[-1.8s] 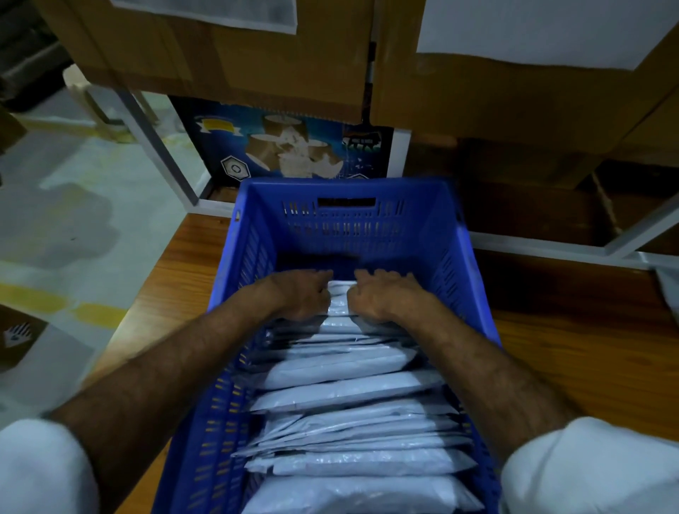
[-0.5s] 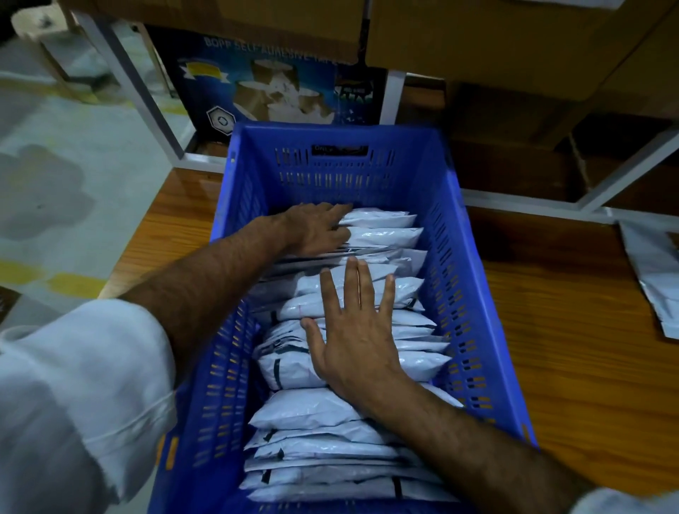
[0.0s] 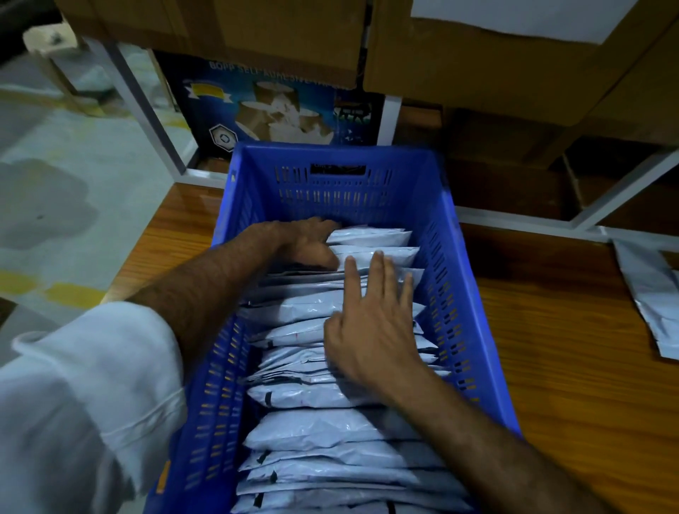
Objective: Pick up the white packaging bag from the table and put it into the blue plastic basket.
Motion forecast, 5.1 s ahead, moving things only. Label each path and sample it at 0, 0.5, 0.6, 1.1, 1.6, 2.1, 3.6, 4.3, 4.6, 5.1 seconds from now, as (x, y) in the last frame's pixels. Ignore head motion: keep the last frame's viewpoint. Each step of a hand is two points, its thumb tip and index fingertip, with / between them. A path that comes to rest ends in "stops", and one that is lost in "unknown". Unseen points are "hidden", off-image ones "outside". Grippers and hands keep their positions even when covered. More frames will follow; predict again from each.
white packaging bag: (351, 234) (336, 234) (333, 239) (331, 240) (332, 243) (297, 227) stops
right hand: (334, 307)/(356, 252) (336, 301)/(350, 215) (337, 303)/(347, 220) (339, 254)/(347, 222) (344, 260)/(352, 226) (455, 254)/(465, 187) outside outside/(677, 426) (660, 470)/(648, 418) (643, 461)/(631, 413)

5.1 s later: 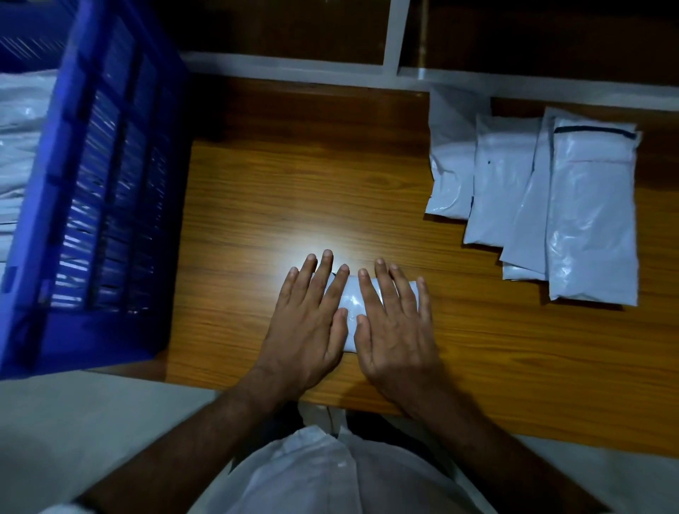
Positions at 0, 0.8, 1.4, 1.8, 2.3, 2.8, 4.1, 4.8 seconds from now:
white packaging bag: (353, 312) (361, 321) (347, 322) (354, 317) (336, 317) (339, 312) (316, 251) outside
left hand: (339, 308)/(339, 266) (345, 307)/(344, 262) (336, 345)/(335, 281) (318, 327)/(340, 264) (319, 310)/(315, 271) (328, 312)/(323, 267) (277, 276)/(293, 211) outside
right hand: (364, 314)/(368, 271) (371, 318)/(374, 275) (361, 326)/(366, 274) (386, 334)/(382, 263) (351, 324)/(349, 277) (358, 318)/(358, 272) (355, 294)/(339, 221) (21, 135)/outside

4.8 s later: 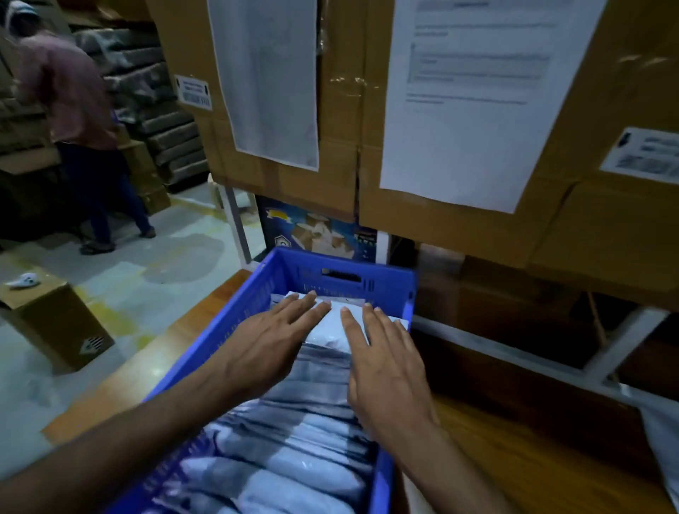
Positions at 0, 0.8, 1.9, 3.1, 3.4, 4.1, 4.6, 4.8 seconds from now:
white packaging bag: (337, 323) (333, 298) (320, 326) (326, 328) (314, 305) stops
left hand: (289, 333)/(323, 298) (308, 316)/(314, 311) (318, 337)/(314, 331) (305, 314)/(315, 294) (360, 324)/(372, 285) outside outside outside
right hand: (356, 382)/(350, 321) (348, 306)/(349, 271) (333, 339)/(333, 314) (328, 330)/(339, 305) (393, 334)/(412, 294) outside outside outside

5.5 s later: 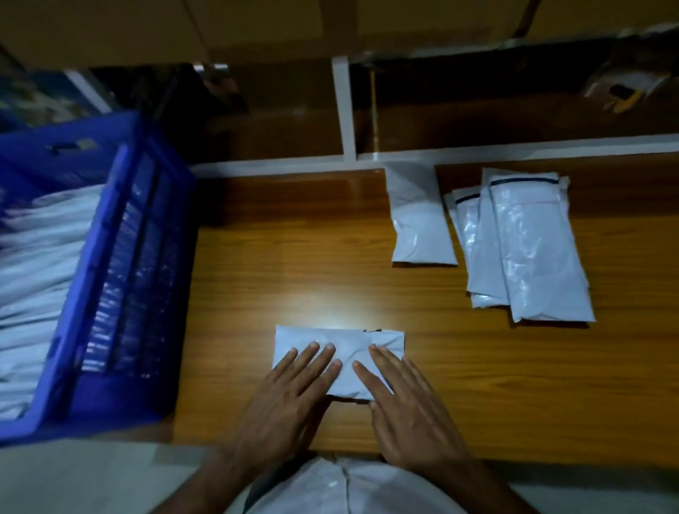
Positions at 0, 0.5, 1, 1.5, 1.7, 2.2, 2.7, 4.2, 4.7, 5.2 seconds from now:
white packaging bag: (339, 361) (337, 363) (348, 362) (343, 361) (333, 363) (331, 362) (320, 349) (329, 341) (321, 334) (236, 250)
left hand: (325, 396)/(337, 358) (325, 364)/(322, 327) (337, 364)/(335, 324) (329, 360)/(330, 321) (317, 362)/(317, 323) (322, 399)/(318, 338) (288, 373)/(309, 311) (329, 370)/(323, 315) (297, 354)/(304, 308) (178, 276)/(211, 221)
right hand: (374, 406)/(359, 361) (348, 368)/(349, 326) (362, 363)/(367, 324) (357, 368)/(358, 327) (348, 369)/(349, 327) (346, 380)/(349, 329) (361, 380)/(344, 311) (350, 357)/(358, 313) (346, 360)/(330, 308) (286, 275)/(253, 216)

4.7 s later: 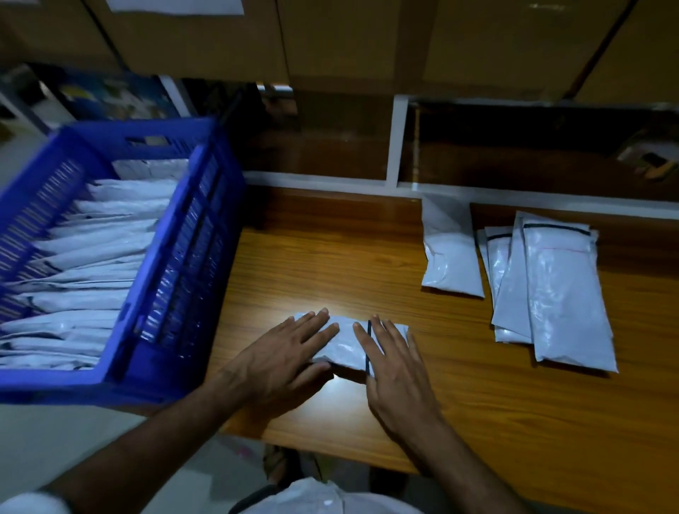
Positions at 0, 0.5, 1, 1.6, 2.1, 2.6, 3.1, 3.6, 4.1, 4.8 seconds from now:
white packaging bag: (348, 342) (291, 249) (118, 189) (114, 164) (136, 156) (125, 167) (145, 194) (152, 203) (144, 176) (144, 176)
left hand: (326, 356)/(336, 315) (240, 264)/(277, 220) (73, 212)/(92, 166) (76, 200)/(89, 152) (131, 190)/(138, 189) (131, 211)/(130, 213) (126, 192)/(135, 185) (133, 214)/(149, 203) (97, 178)/(111, 148) (362, 226)/(382, 178)
right hand: (368, 371)/(360, 319) (330, 279)/(313, 221) (160, 212)/(132, 164) (155, 173)/(140, 141) (170, 160)/(160, 130) (163, 173)/(147, 144) (142, 201)/(162, 187) (147, 213)/(171, 194) (123, 169)/(134, 130) (376, 257)/(408, 219)

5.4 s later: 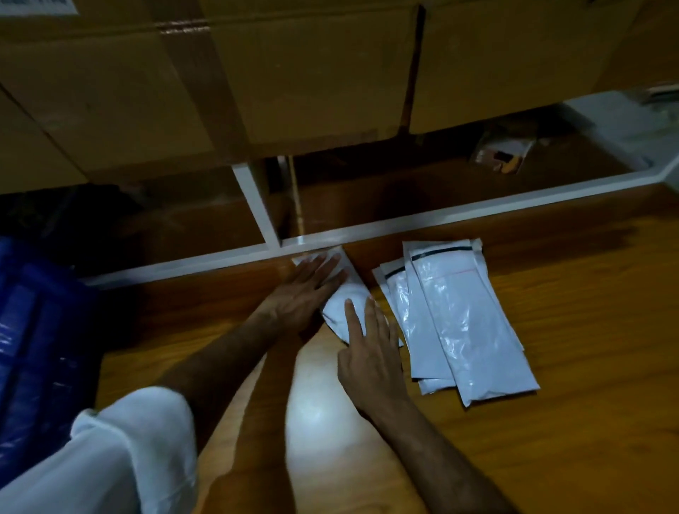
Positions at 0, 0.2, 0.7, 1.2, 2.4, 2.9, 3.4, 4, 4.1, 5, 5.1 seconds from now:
white packaging bag: (345, 297) (337, 309) (281, 497) (288, 492) (287, 492) (283, 489) (279, 486) (281, 478) (278, 487) (285, 475) (283, 477)
left hand: (323, 311)/(343, 268) (313, 320)/(322, 283) outside/(243, 502) outside/(252, 461) (309, 501)/(299, 446) (248, 513)/(237, 456) outside/(240, 470) outside/(238, 471) outside/(231, 469) outside/(231, 461) outside/(227, 467)
right hand: (349, 349)/(355, 304) (351, 363)/(353, 309) outside/(289, 485) outside/(289, 455) (343, 490)/(339, 432) (291, 509)/(283, 452) (288, 506)/(285, 444) outside/(286, 451) outside/(285, 454) (279, 504)/(266, 450) (277, 505)/(260, 452)

